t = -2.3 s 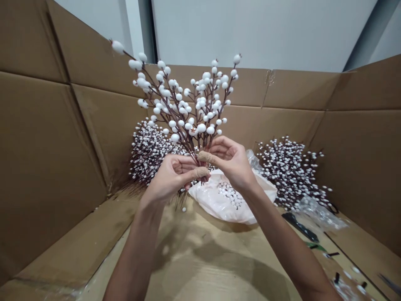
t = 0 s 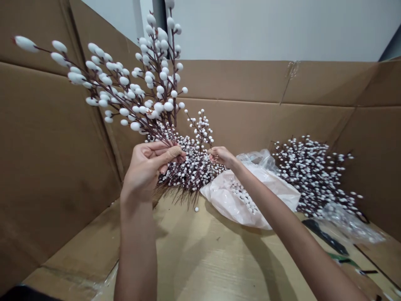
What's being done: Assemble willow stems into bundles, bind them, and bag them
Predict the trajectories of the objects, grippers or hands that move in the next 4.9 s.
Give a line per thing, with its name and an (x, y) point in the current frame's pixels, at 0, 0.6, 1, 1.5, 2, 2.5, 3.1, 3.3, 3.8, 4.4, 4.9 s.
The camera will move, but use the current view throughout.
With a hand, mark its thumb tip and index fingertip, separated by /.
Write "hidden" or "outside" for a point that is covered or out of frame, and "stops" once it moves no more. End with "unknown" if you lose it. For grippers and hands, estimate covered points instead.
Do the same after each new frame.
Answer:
bundle of white-bud willow stems: (141, 90) (142, 91) (139, 91) (139, 91) (139, 92) (140, 91) (159, 87) (162, 87) (183, 88) (212, 94) (214, 94)
single white-bud willow stem: hidden hidden hidden hidden hidden hidden hidden (208, 139) (259, 126) (327, 113) (319, 118)
left hand: (185, 148)/(182, 150) (185, 148)/(182, 150) (184, 149)/(180, 151) (184, 148)/(181, 150) (183, 149)/(180, 150) (186, 151)/(181, 151) (196, 156)/(194, 157) (198, 155)/(196, 158) (219, 157)/(216, 159) (246, 165)/(241, 167) (248, 167)/(245, 171)
right hand: (207, 149)/(205, 151) (207, 146)/(207, 150) (208, 146)/(208, 150) (210, 145)/(210, 149) (209, 149)/(210, 153) (196, 170)/(196, 167) (190, 157)/(191, 157) (197, 146)/(197, 151) (249, 158)/(246, 157) (298, 157)/(293, 159) (291, 162)/(287, 165)

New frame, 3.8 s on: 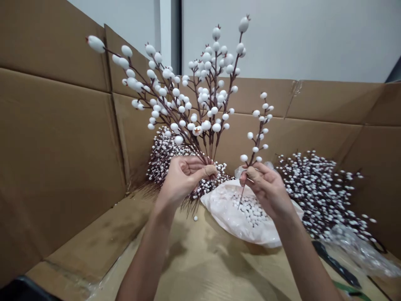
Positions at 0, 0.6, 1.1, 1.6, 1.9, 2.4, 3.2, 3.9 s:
bundle of white-bud willow stems: (191, 105) (215, 111) (217, 111) (221, 114) (221, 115) (222, 115) (260, 146) (245, 141)
single white-bud willow stem: (258, 140) (322, 133) (315, 137) (311, 137) (306, 138) (294, 143) (308, 144) (282, 138)
left hand: (219, 167)/(216, 169) (244, 177)/(240, 179) (247, 179)/(244, 183) (248, 183)/(245, 184) (248, 182)/(243, 185) (247, 182)/(242, 186) (280, 206)/(273, 208) (274, 203)/(262, 200)
right hand: (248, 170)/(246, 169) (296, 174)/(291, 175) (289, 178)/(285, 180) (284, 184)/(282, 179) (279, 187)/(280, 182) (272, 192)/(275, 188) (279, 180)/(283, 183) (261, 179)/(276, 171)

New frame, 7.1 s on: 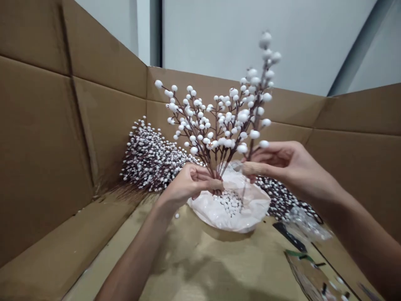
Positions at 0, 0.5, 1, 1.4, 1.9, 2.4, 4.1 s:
bundle of white-bud willow stems: (214, 127) (225, 128) (218, 126) (212, 126) (215, 127) (208, 130) (181, 165)
single white-bud willow stem: (256, 117) (220, 108) (189, 111) (167, 137) hidden hidden hidden
left hand: (226, 188)/(223, 186) (238, 198)/(233, 196) (230, 191)/(220, 190) (230, 186)/(225, 180) (234, 190)/(230, 186) (230, 185)/(223, 181) (184, 191)/(184, 191)
right hand: (245, 174)/(244, 168) (236, 168)/(236, 173) (222, 167)/(211, 167) (224, 170)/(218, 169) (224, 177)/(222, 168) (218, 170)/(214, 166) (173, 225)/(170, 231)

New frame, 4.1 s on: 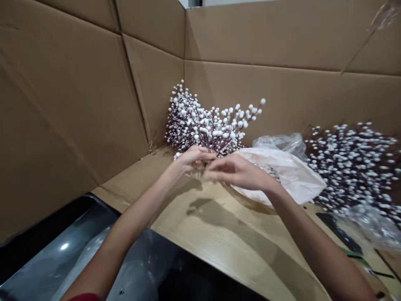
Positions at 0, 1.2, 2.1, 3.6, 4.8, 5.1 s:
bundle of white-bud willow stems: (216, 130) (152, 69) (161, 116) (300, 84) (286, 85) (294, 83)
single white-bud willow stem: hidden hidden (200, 165) outside hidden hidden
left hand: (216, 156)/(216, 155) (172, 131)/(172, 122) (199, 175)/(193, 172) (313, 165)/(305, 159) (297, 147)/(282, 144) (308, 148)/(289, 145)

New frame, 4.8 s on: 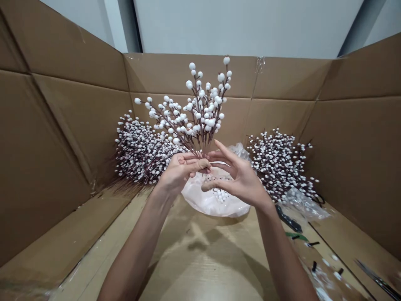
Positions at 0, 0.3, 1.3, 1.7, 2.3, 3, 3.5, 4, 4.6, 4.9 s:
bundle of white-bud willow stems: (194, 117) (198, 116) (183, 114) (198, 114) (193, 106) (198, 102) (198, 104) (173, 109) (162, 106) (97, 95)
left hand: (215, 164)/(210, 161) (218, 164)/(213, 162) (218, 164)/(212, 158) (216, 176)/(216, 175) (207, 177)/(211, 181) (210, 175)/(212, 179) (223, 176)/(216, 178) (213, 165)/(210, 164) (206, 159)/(203, 162) (169, 145)/(167, 148)
right hand: (204, 186)/(210, 140) (206, 177)/(210, 141) (207, 178)/(210, 150) (207, 163)/(205, 173) (203, 165)/(203, 174) (208, 166)/(203, 173) (207, 163)/(208, 175) (199, 173)/(197, 173) (198, 172)/(196, 168) (203, 166)/(200, 167)

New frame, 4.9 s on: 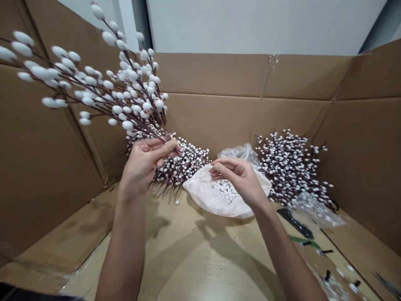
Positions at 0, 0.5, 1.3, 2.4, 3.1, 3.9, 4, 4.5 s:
bundle of white-bud willow stems: (116, 94) (26, 69) (32, 76) (49, 79) (48, 81) (38, 78) stops
single white-bud willow stem: hidden hidden hidden hidden (181, 132) (185, 137) (186, 139) (180, 132)
left hand: (180, 143)/(178, 146) (144, 143)/(143, 143) (137, 143)/(134, 145) (143, 144)/(141, 146) (142, 144)/(140, 146) (138, 143)/(137, 146) stops
right hand: (213, 166)/(210, 166) (172, 172)/(176, 177) (191, 154)/(193, 152) (188, 160)/(191, 159) (186, 148)/(186, 149) (191, 145)/(192, 148) stops

